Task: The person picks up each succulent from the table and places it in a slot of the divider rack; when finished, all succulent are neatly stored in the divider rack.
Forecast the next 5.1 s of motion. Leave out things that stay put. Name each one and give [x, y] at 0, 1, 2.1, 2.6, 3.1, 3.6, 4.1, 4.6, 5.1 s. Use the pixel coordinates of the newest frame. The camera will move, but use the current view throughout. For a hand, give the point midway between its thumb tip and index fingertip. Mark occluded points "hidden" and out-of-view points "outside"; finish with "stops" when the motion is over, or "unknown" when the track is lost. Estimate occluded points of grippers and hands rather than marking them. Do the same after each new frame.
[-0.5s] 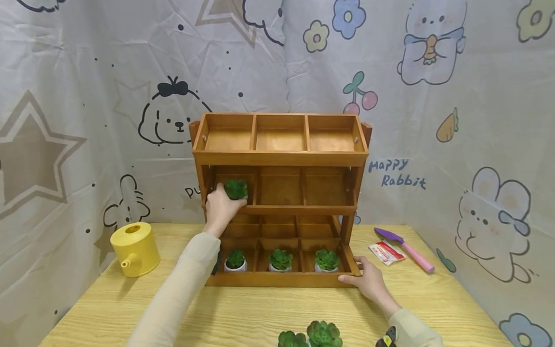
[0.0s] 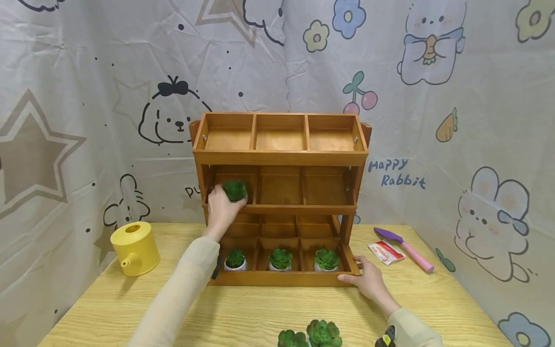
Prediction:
green succulent in white pot: [292, 339] [292, 339] [292, 339] [291, 339] [289, 338] [280, 328] [268, 276] [281, 247] [282, 222]
left hand: [236, 191] [263, 234] [292, 340] [294, 340] [291, 340] [283, 325] [272, 275] [285, 246] [286, 220]

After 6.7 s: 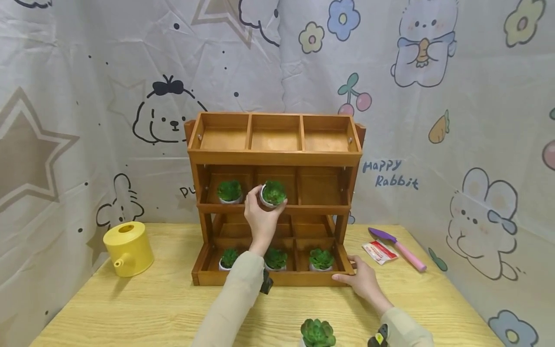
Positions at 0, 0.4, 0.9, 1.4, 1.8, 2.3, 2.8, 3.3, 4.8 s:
left hand: [274, 193] [276, 190] [277, 189] [276, 191] [277, 192] [275, 191] [276, 193] [277, 190] [313, 324]

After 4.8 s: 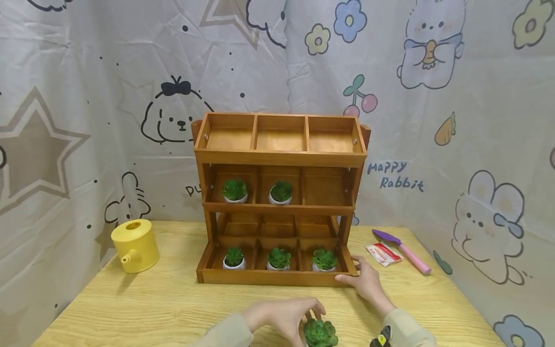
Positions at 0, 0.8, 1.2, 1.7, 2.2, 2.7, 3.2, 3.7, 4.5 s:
green succulent in white pot: [320, 334] [320, 334] [319, 333] [320, 332] [319, 311] [322, 271] [326, 252] [328, 234] [320, 203]
left hand: [316, 323] [318, 334] [319, 333] [320, 333] [321, 308] [324, 269] [328, 249] [329, 231] [321, 201]

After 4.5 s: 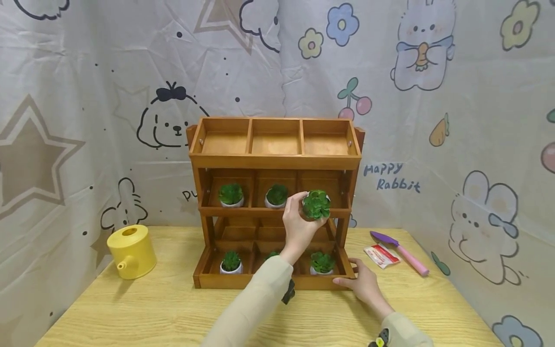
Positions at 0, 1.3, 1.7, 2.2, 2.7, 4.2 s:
green succulent in white pot: [316, 205] [321, 198] [326, 197] stops
left hand: [317, 204] [321, 196] stops

